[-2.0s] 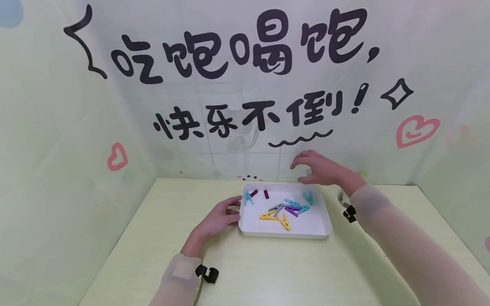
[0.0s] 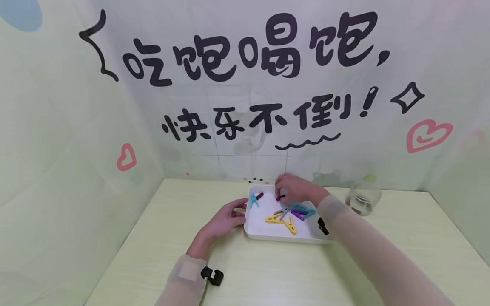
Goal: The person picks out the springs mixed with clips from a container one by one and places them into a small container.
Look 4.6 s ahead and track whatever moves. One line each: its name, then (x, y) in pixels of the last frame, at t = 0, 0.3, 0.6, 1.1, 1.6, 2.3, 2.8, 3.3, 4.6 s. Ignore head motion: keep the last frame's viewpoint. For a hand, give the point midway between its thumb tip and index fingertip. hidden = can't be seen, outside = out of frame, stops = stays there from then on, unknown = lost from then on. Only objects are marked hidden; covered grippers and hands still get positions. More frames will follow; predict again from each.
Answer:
small dark red spring: (280, 197) (283, 193) (287, 191) (299, 188) (320, 184) (355, 184) (367, 189) hidden hidden
right hand: (271, 200) (274, 196) (277, 194) (291, 192) (312, 187) (347, 187) (358, 192) (351, 183) (301, 178)

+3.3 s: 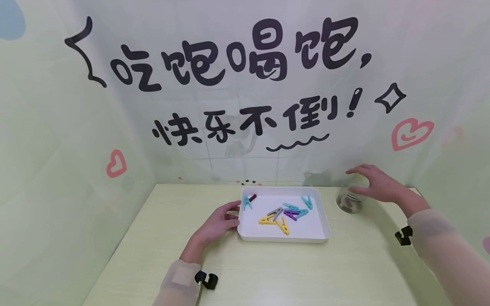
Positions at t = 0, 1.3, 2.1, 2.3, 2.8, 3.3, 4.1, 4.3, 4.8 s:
small dark red spring: (253, 197) (253, 197) (253, 197) (253, 197) (253, 197) (261, 201) (278, 192) (282, 192) (295, 188)
right hand: (341, 182) (292, 178) (258, 189) (252, 192) (246, 199) (253, 204) (270, 195) (275, 195) (288, 191)

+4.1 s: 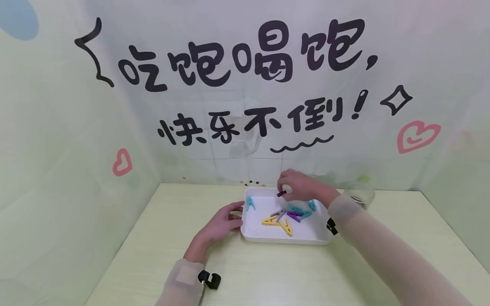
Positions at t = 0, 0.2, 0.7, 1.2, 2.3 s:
small dark red spring: (282, 193) (285, 193) (299, 190) (319, 186) (361, 188)
right hand: (274, 196) (278, 196) (292, 192) (312, 188) (353, 191)

